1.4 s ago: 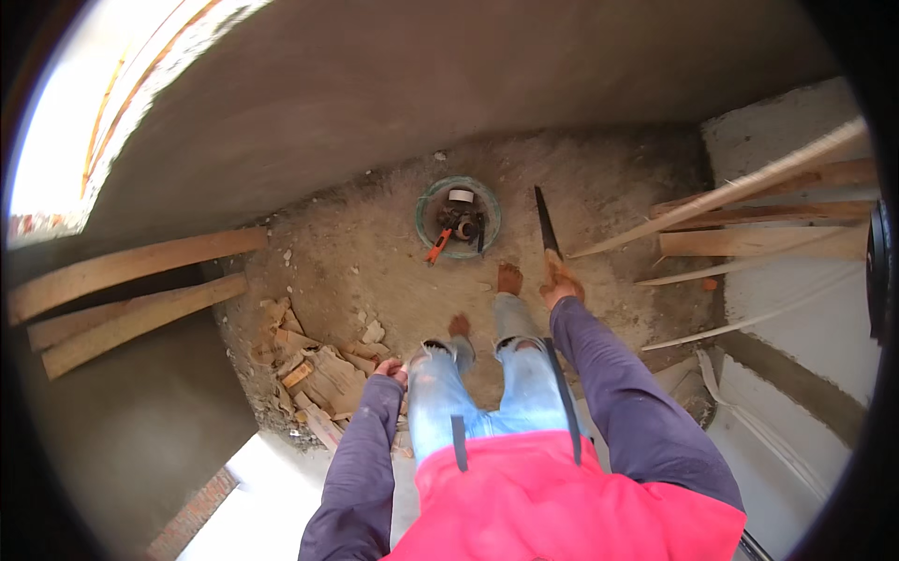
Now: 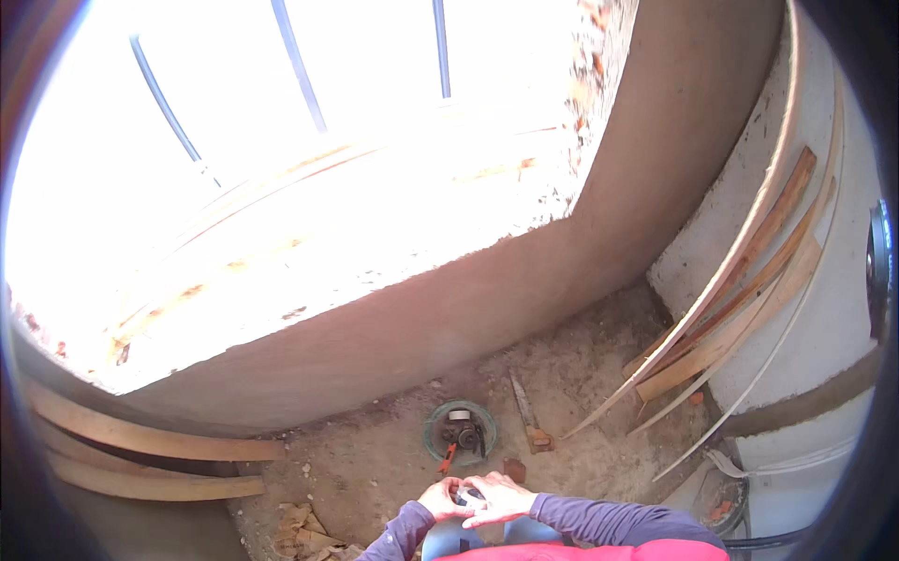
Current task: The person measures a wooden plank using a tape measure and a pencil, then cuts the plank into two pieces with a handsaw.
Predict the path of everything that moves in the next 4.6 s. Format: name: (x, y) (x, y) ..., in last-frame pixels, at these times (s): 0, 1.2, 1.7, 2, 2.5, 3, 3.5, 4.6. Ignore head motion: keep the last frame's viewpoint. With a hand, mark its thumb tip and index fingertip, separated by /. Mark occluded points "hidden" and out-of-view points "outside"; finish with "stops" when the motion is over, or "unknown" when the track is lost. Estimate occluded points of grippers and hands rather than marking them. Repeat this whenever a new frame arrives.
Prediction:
tape measure: (468, 495) (567, 466) (625, 457) (620, 453) (539, 474) (576, 357) (562, 269) (565, 262)
left hand: (472, 511)/(465, 487) (342, 462)/(372, 454) (180, 396)/(202, 397) (188, 396)/(207, 396) (186, 374)/(199, 371) (179, 359)/(195, 362) (168, 353)/(184, 364) (176, 342)/(194, 355)
right hand: (470, 524)/(471, 483) (536, 456)/(550, 461) (654, 425)/(655, 421) (689, 431)/(691, 431) (597, 407)/(589, 424) (594, 318)/(590, 333) (571, 241)/(573, 247) (570, 244)/(573, 243)

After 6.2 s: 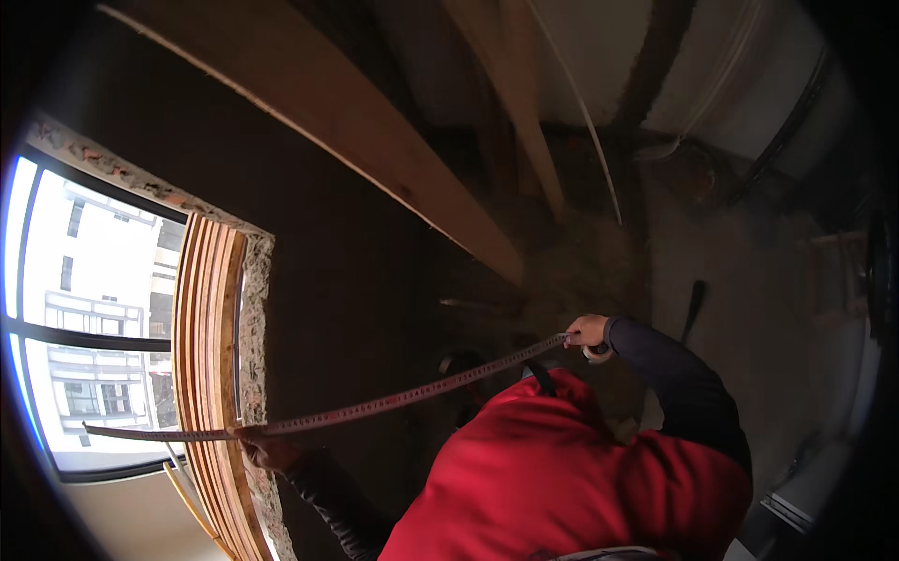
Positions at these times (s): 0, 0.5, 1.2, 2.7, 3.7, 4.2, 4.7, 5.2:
tape measure: (597, 351) (630, 345) (664, 362) (780, 400) (786, 405) (789, 432) (785, 465) (789, 463)
long wide plywood plank: (344, 119) (344, 119) (257, 21) (718, 34) (752, 226) (764, 275) (758, 308) (748, 331)
left hand: (235, 431)/(254, 425) (365, 300)/(374, 299) (271, 90)/(303, 90) (762, 218)/(747, 196) (774, 356)/(770, 350) (782, 337)/(780, 340) (799, 396)/(793, 399) (785, 433)/(780, 431)
right hand: (566, 343)/(566, 344) (608, 329)/(607, 335) (656, 356)/(664, 359) (780, 377)/(772, 374) (795, 383)/(786, 393) (797, 413)/(790, 423) (789, 445)/(785, 454) (795, 445)/(791, 454)

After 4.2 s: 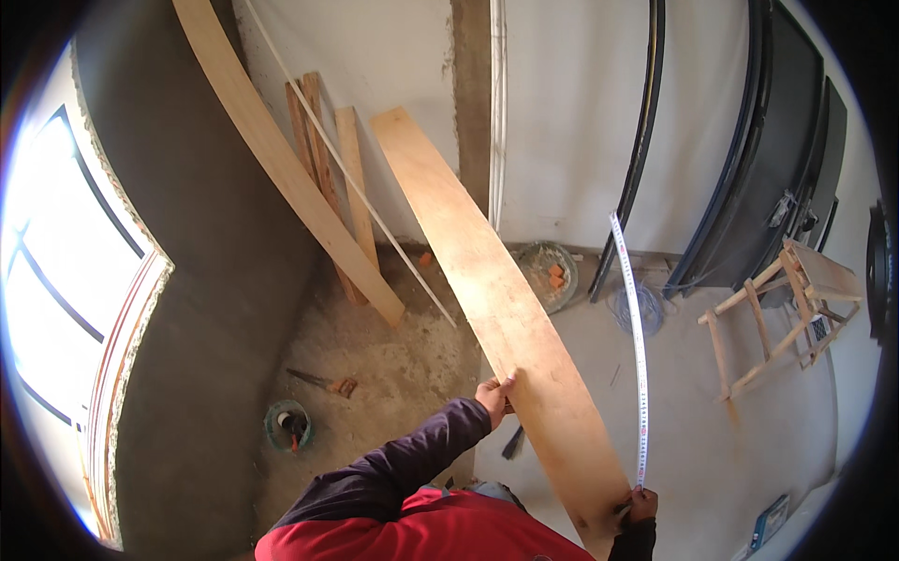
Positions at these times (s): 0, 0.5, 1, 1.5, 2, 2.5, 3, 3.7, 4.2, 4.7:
handsaw with wooden handle: (324, 383) (324, 383) (324, 383) (324, 383) (324, 383) (324, 383) (324, 383) (324, 383) (331, 383) (342, 395)
tape measure: (628, 511) (653, 554) (662, 550) (686, 503) (675, 464) (632, 465) (611, 485) (419, 508) (389, 481) (383, 499)
long wide plywood plank: (508, 323) (530, 366) (515, 394) (520, 457) (572, 455) (539, 445) (486, 467) stops
left hand: (510, 375)/(519, 382) (565, 449)/(566, 456) (548, 498)/(553, 499) (530, 493)/(540, 501) (542, 466)/(551, 471) (536, 454)/(536, 456) (559, 488)/(557, 492) (406, 493)/(409, 491) (386, 477)/(387, 478) (377, 494)/(379, 495)
right hand: (638, 486)/(627, 500) (656, 528)/(650, 541) (668, 527)/(663, 539) (686, 476)/(686, 489) (671, 443)/(674, 454) (628, 449)/(630, 457) (607, 469)/(609, 476) (416, 490)/(420, 489) (353, 399)/(348, 391) (361, 409)/(360, 401)

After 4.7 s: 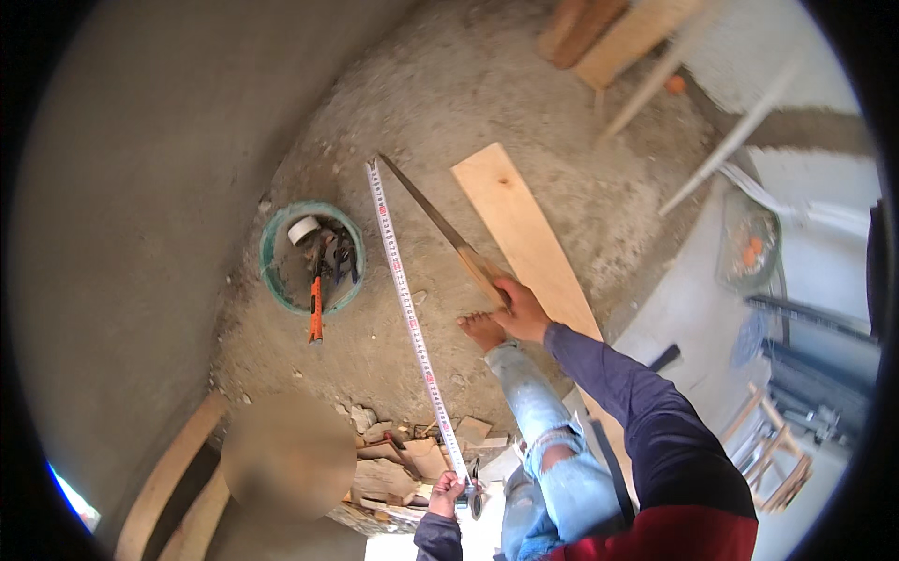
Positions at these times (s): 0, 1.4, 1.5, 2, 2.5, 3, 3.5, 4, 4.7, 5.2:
handsaw with wooden handle: (452, 236) (562, 451) (579, 445) (579, 441) (564, 468) (566, 505) (549, 459) (520, 442) (514, 393) (533, 385)
tape measure: (471, 498) (644, 456) (655, 450) (647, 465) (634, 431) (576, 355) (556, 341) (544, 314) (563, 300) (567, 307)
left hand: (461, 479)/(462, 480) (647, 460)/(644, 458) (657, 453)/(656, 451) (650, 469)/(648, 467) (639, 431)/(632, 432) (588, 364)/(578, 359) (573, 349)/(563, 343) (557, 322)/(549, 315) (567, 316)/(555, 309) (570, 321)/(560, 315)
right hand: (494, 313)/(495, 284) (608, 510)/(603, 510) (625, 509)/(619, 508) (625, 509)/(619, 508) (606, 514)/(602, 514) (563, 532)/(562, 530) (550, 510)/(547, 502) (509, 479)/(513, 473) (508, 443)/(503, 450) (527, 436)/(520, 444)

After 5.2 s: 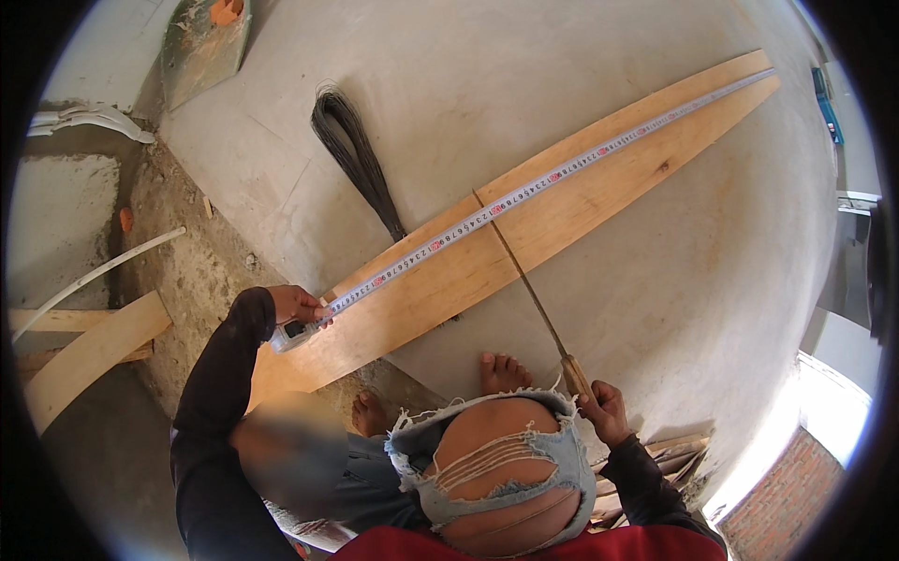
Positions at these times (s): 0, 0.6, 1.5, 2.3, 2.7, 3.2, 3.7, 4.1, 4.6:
handsaw with wooden handle: (537, 303) (533, 292) (527, 290) (527, 292) (527, 292) (527, 291) (538, 327) (530, 308) (530, 310)
tape measure: (292, 334) (291, 334) (290, 334) (291, 331) (290, 330) (283, 330) (388, 303) (390, 280) (379, 262)
left hand: (327, 317)/(327, 326) (324, 314)/(326, 324) (323, 316)/(326, 322) (324, 312)/(326, 321) (323, 311)/(323, 322) (310, 326)/(321, 320) (426, 306)/(451, 259) (424, 270)/(436, 234) (416, 247)/(425, 218)

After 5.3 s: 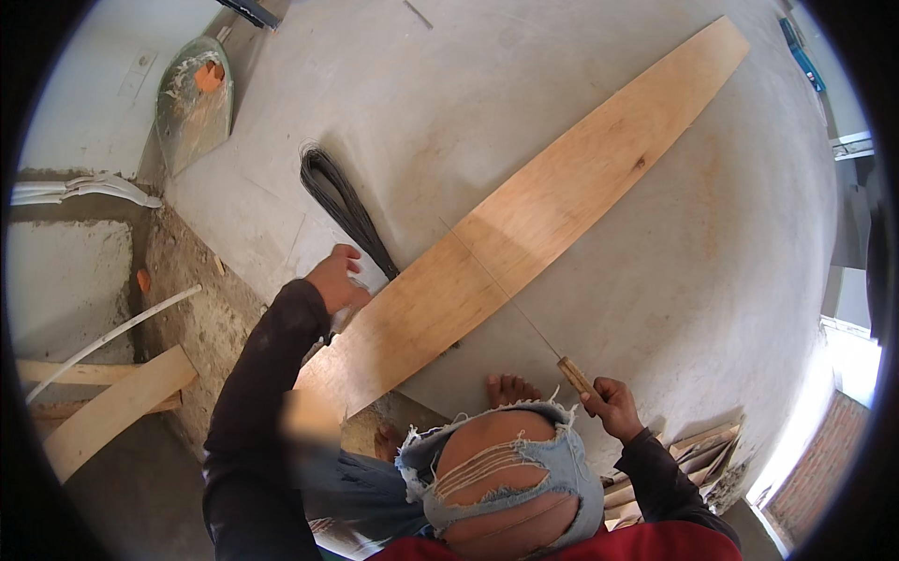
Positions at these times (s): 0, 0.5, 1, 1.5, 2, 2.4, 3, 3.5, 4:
handsaw with wooden handle: (520, 310) (521, 313) (522, 319) (525, 322) (519, 320) (511, 302) (596, 244) (607, 228) (607, 228)
tape measure: (334, 317) (312, 315) stops
long wide plywood plank: (499, 241) (499, 241) (499, 241) (492, 251) (481, 248) (481, 246) (528, 210) (508, 221) (504, 220)
left hand: (366, 297)/(356, 264) (374, 278)/(365, 255) (444, 230)/(435, 247) (440, 229)/(431, 243) (428, 221)/(419, 237) (426, 216)/(417, 231) (416, 218)/(406, 227) (418, 217)/(408, 229) (424, 218)/(415, 232)
right hand: (582, 395)/(594, 407) (586, 398)/(598, 408) (586, 443)/(592, 413) (590, 424)/(599, 414) (590, 420)/(600, 410) (568, 392)/(582, 368) (587, 360)/(602, 346) (570, 360)/(575, 345) (522, 359)/(522, 343)

